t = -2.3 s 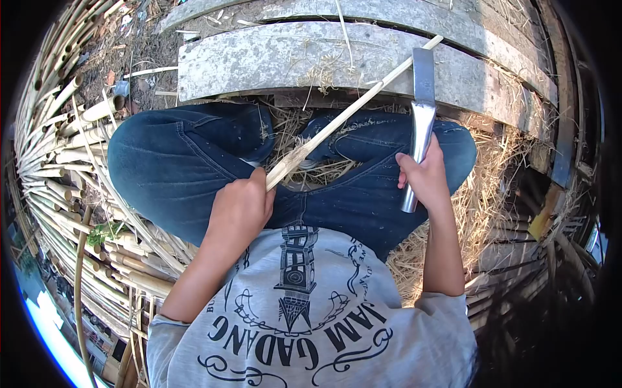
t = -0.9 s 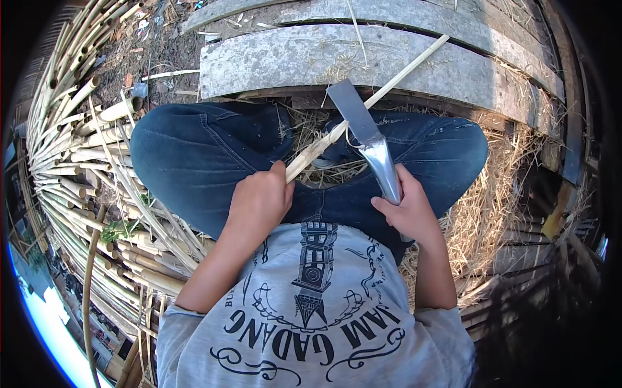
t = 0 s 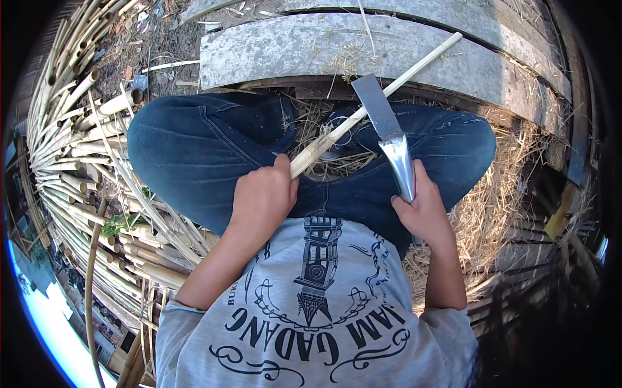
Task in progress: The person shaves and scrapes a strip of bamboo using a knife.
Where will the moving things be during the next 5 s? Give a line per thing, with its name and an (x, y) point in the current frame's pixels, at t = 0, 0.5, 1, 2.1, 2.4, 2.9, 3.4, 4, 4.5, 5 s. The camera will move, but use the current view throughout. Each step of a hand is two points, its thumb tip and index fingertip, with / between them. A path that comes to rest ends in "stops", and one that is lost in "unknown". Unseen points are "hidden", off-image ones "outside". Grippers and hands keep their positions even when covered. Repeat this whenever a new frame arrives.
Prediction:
bamboo strip: (363, 113) (372, 104) (370, 105) (353, 117) (364, 107) (360, 110) (369, 102) (355, 115) (355, 114) (350, 122)
steel knife with metal handle: (394, 145) (372, 151) (398, 124) (383, 148) (370, 158) (400, 137) (378, 152) (391, 142) (353, 177) (376, 141)
left hand: (291, 180)/(279, 174) (291, 178)/(279, 175) (294, 176)/(282, 174) (291, 177)/(281, 172) (291, 176)/(282, 171) (292, 174)/(283, 173) (292, 175)/(282, 172) (293, 175)/(282, 171) (293, 176)/(280, 175) (308, 170)/(284, 178)
right hand: (399, 195)/(405, 170) (381, 201)/(386, 178) (396, 177)/(406, 157) (386, 198)/(391, 177) (376, 208)/(381, 185) (384, 195)/(391, 175) (385, 202)/(391, 181) (381, 199)/(390, 180) (366, 218)/(370, 199) (369, 193)/(380, 178)

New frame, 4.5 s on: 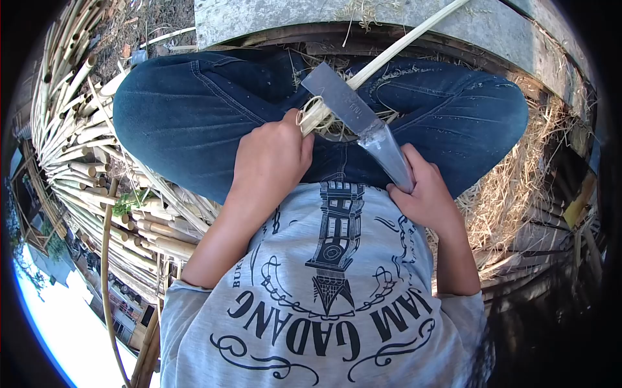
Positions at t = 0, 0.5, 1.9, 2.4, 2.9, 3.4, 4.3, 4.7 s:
bamboo strip: (377, 63) (372, 71) (372, 80) (386, 66) (387, 66) (388, 65) (391, 64) (394, 61)
steel knife with metal handle: (375, 137) (402, 96) (491, 53) (472, 61) (469, 69) (487, 60) (474, 54) (456, 58)
left hand: (306, 135)/(291, 134) (323, 127)/(295, 137) (304, 155)/(289, 172) (305, 149)/(290, 162) (302, 150)/(288, 163) (306, 147)/(292, 161) (304, 148)/(292, 157) (305, 148)/(294, 155)
right hand: (390, 185)/(396, 162) (394, 155)/(406, 139) (488, 80)/(495, 87) (466, 107)/(478, 95) (456, 119)/(468, 107) (474, 106)/(483, 95) (475, 101)/(480, 87) (465, 104)/(473, 90)

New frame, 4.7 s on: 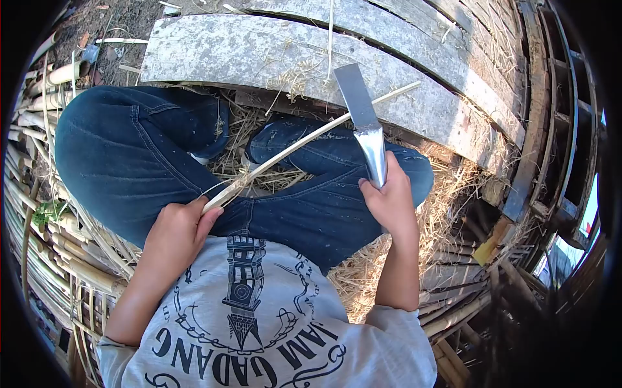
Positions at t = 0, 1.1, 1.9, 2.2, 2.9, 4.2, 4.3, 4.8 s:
bamboo strip: (309, 138) (297, 140) (301, 154) (298, 154) (297, 151) (295, 137) (288, 141) (285, 147)
steel knife with metal handle: (369, 137) (325, 162) (316, 189) (325, 190) (328, 179) (317, 168) (291, 170) (378, 147)
left hand: (217, 210)/(207, 213) (219, 207)/(206, 215) (227, 230)/(219, 228) (229, 227)/(221, 228) (225, 225)/(217, 229) (219, 224)/(215, 219) (216, 225)/(212, 220) (214, 225)/(212, 222)
right hand: (368, 179)/(378, 166) (321, 204)/(334, 187) (343, 201)/(347, 191) (347, 205)/(355, 200) (352, 195)/(358, 185) (329, 193)/(344, 189) (311, 196)/(324, 188) (389, 167)/(399, 166)

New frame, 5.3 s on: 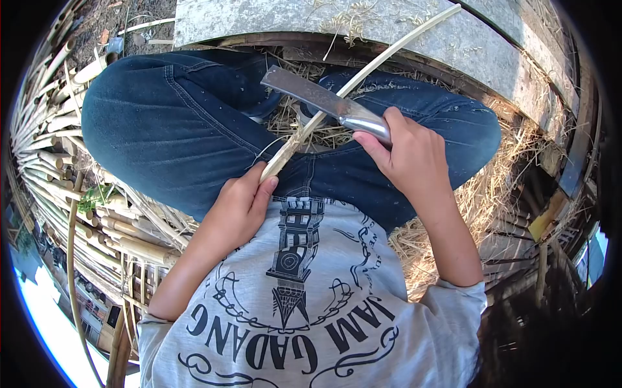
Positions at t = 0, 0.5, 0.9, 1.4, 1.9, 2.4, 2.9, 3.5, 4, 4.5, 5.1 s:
bamboo strip: (350, 85) (352, 93) (353, 79) (355, 85) (365, 73) (367, 68) (367, 66) (365, 60) (348, 59) (344, 51) (338, 57)
steel knife with metal handle: (349, 113) (430, 98) (375, 103) (427, 79) (383, 96) (461, 32) (431, 63) (346, 111) (424, 55) (403, 72) (370, 85)
left hand: (275, 180)/(269, 180) (273, 179)/(268, 179) (274, 179)/(270, 173) (274, 178)/(270, 174) (276, 179)/(272, 171) (273, 176)/(268, 175) (277, 178)/(272, 176) (258, 176)/(241, 183) (245, 178)/(231, 184) (245, 164)/(241, 165) (245, 163)/(241, 165)
right hand: (357, 135)/(393, 133) (425, 117)/(456, 113) (376, 125)/(411, 121) (420, 94)/(453, 99) (389, 117)/(427, 110) (457, 51)/(478, 71) (436, 80)/(458, 90) (354, 129)/(369, 158) (417, 82)/(415, 95) (394, 115)/(395, 104) (372, 132)/(368, 107)

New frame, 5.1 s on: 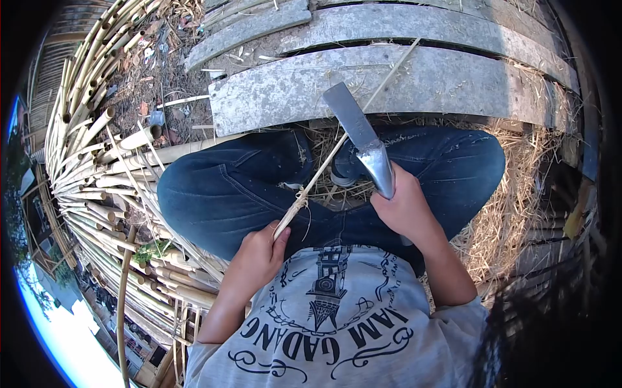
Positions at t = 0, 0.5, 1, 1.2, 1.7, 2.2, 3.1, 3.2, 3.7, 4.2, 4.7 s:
bamboo strip: (343, 139) (346, 135) (346, 136) (346, 138) (343, 135) (347, 136) (350, 140) (351, 141) (366, 155) (344, 146) (362, 136)
steel knife with metal handle: (372, 155) (353, 175) (329, 196) (347, 196) (361, 165) (446, 118) (431, 104) (439, 104) (405, 126) (423, 107) (465, 74)
left hand: (287, 231)/(285, 231) (287, 229)/(282, 233) (287, 229)/(283, 232) (287, 230)/(284, 233) (285, 231)/(282, 236) (287, 231)/(283, 236) (287, 238)/(281, 245) (286, 239)/(281, 246) (289, 247)/(282, 253) (284, 251)/(278, 257) (286, 258)/(280, 264)
right hand: (379, 193)/(374, 173) (372, 210)/(366, 192) (344, 211)/(354, 192) (364, 206)/(371, 195) (383, 176)/(390, 168) (450, 140)/(458, 143) (448, 127)/(454, 120) (459, 121)/(464, 115) (437, 144)/(438, 140) (449, 129)/(450, 126) (484, 107)/(492, 101)

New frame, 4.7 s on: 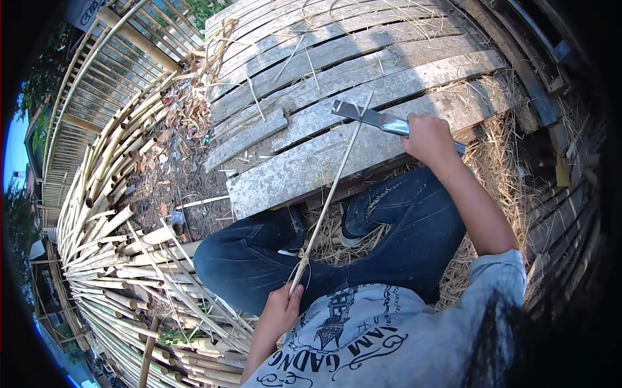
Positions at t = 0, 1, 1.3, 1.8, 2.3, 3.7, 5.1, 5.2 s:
bamboo strip: (332, 190) (301, 43) (312, 48) (329, 58) (303, 98) (278, 103) (328, 168) (332, 170)
steel knife with metal handle: (387, 122) (334, 43) (342, 77) (337, 95) (405, 53) (365, 69) (392, 156) (393, 159)
left hand: (300, 287)/(297, 296) (260, 147)/(249, 159) (276, 146)/(260, 155) (247, 155)/(231, 152) (234, 173)/(219, 165) (229, 172)/(224, 173) (254, 228)/(250, 222) (262, 231)/(258, 226)
right hand: (408, 136)/(413, 129) (335, 49)/(352, 78) (340, 79)/(365, 98) (331, 114)/(352, 97) (372, 56)/(379, 68) (358, 89)/(366, 82) (382, 168)/(390, 166) (383, 173)/(392, 168)

